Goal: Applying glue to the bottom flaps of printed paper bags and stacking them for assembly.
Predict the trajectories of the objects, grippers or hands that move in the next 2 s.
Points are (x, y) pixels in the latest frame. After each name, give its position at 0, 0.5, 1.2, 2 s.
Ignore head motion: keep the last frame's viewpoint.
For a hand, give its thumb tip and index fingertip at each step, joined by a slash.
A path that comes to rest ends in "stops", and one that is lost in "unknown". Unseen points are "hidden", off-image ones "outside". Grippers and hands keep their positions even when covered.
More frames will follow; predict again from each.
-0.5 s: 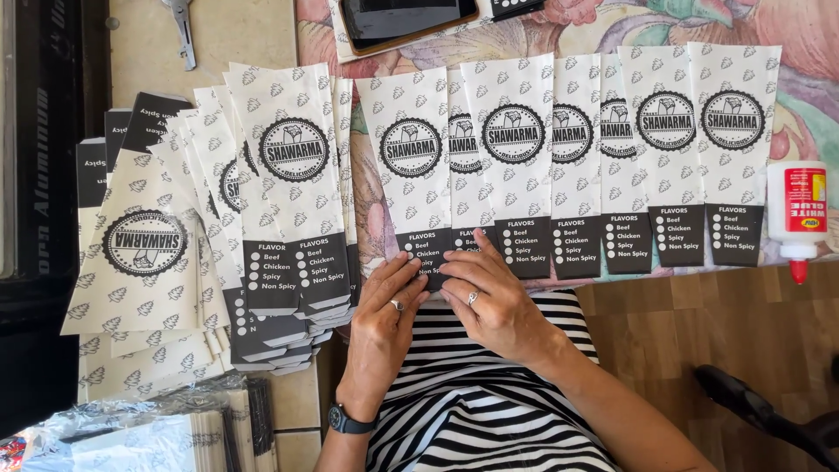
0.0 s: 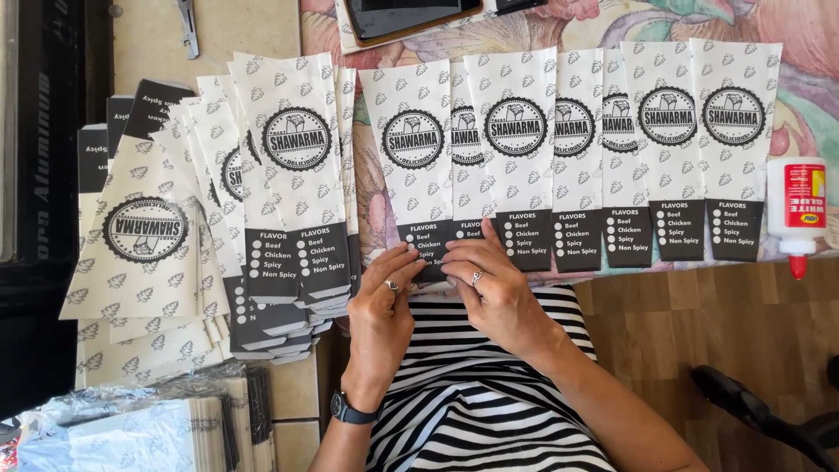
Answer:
printed shawarma paper bag: (304, 174) (342, 173) (374, 171) (377, 168)
printed shawarma paper bag: (260, 187) (285, 178) (286, 184) (230, 200)
left hand: (404, 276)/(423, 263) (370, 277)/(374, 231) (334, 264)/(351, 217) (385, 290)/(383, 281)
right hand: (446, 273)/(443, 271) (455, 278)/(438, 271) (406, 294)/(381, 279) (394, 289)/(399, 281)

